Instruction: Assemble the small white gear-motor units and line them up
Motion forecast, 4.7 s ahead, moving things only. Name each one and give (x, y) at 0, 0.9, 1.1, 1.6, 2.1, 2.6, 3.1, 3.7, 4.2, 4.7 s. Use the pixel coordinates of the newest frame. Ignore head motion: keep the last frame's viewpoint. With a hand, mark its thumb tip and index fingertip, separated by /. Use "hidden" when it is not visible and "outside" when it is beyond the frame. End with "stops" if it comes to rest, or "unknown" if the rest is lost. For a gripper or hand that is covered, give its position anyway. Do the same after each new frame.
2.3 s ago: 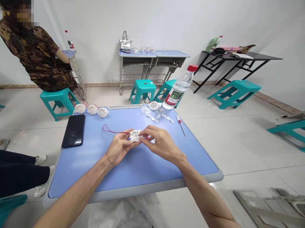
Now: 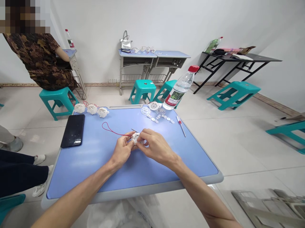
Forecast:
right hand: (138, 142)/(138, 143) (139, 142)/(139, 145) (139, 141)/(139, 145) (139, 141)/(137, 142) (139, 141)/(137, 144) (138, 140)/(137, 142) (143, 139)/(137, 139) (148, 131)/(144, 131) (166, 116)/(161, 115) (156, 120)/(158, 121)

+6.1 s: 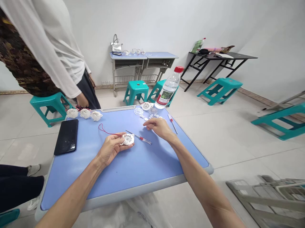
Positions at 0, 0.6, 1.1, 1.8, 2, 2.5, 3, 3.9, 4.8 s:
small white plastic gear: (144, 125) (138, 130) (130, 137) (129, 140) (128, 141) (129, 141) (128, 141) hidden hidden
left hand: (127, 139)/(130, 136) (127, 140)/(129, 136) (128, 140)/(130, 136) (128, 141)/(129, 137) (127, 141)/(129, 137) (127, 143)/(129, 137) (123, 149)/(128, 137) stops
right hand: (149, 126)/(144, 126) (141, 130)/(138, 129) (132, 139)/(129, 139) (130, 143)/(130, 142) (130, 142)/(129, 142) (130, 141)/(129, 141) (130, 141)/(129, 142) (131, 143)/(129, 145) (133, 144)/(131, 144)

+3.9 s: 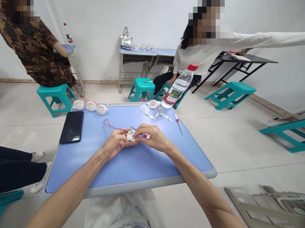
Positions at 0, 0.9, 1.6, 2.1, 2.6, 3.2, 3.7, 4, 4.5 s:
small white plastic gear: hidden hidden hidden hidden hidden hidden (152, 117) (153, 118) (143, 125)
right hand: (136, 138)/(134, 139) (137, 139)/(135, 139) (137, 140)/(135, 139) (136, 136)/(135, 136) (159, 114)/(155, 113) (153, 116)/(154, 117) (155, 118)/(154, 118) (155, 119)/(152, 118) (145, 126)/(143, 122)

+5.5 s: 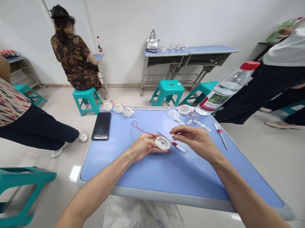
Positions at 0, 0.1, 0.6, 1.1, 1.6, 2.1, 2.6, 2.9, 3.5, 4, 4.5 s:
right hand: (173, 136)/(172, 134) (173, 138)/(171, 136) (172, 138)/(169, 139) (171, 139)/(169, 140) (171, 138)/(168, 139) (171, 139)/(167, 139) stops

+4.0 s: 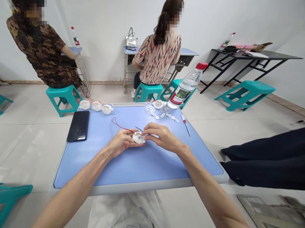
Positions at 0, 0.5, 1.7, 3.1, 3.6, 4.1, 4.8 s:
small white plastic gear: hidden hidden hidden hidden hidden (155, 120) (149, 125)
right hand: (145, 136)/(140, 136) (146, 136)/(140, 136) (145, 135)/(142, 135) (156, 118)/(157, 117) (156, 119)/(157, 120) (156, 121)/(155, 120) (150, 126)/(146, 123)

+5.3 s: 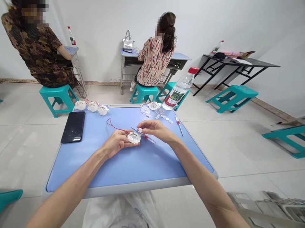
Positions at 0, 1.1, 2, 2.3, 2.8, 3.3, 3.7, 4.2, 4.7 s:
small white plastic gear: (140, 130) (137, 135) (137, 135) (137, 136) hidden hidden hidden hidden hidden
right hand: (141, 131)/(137, 129) (138, 137)/(134, 137) stops

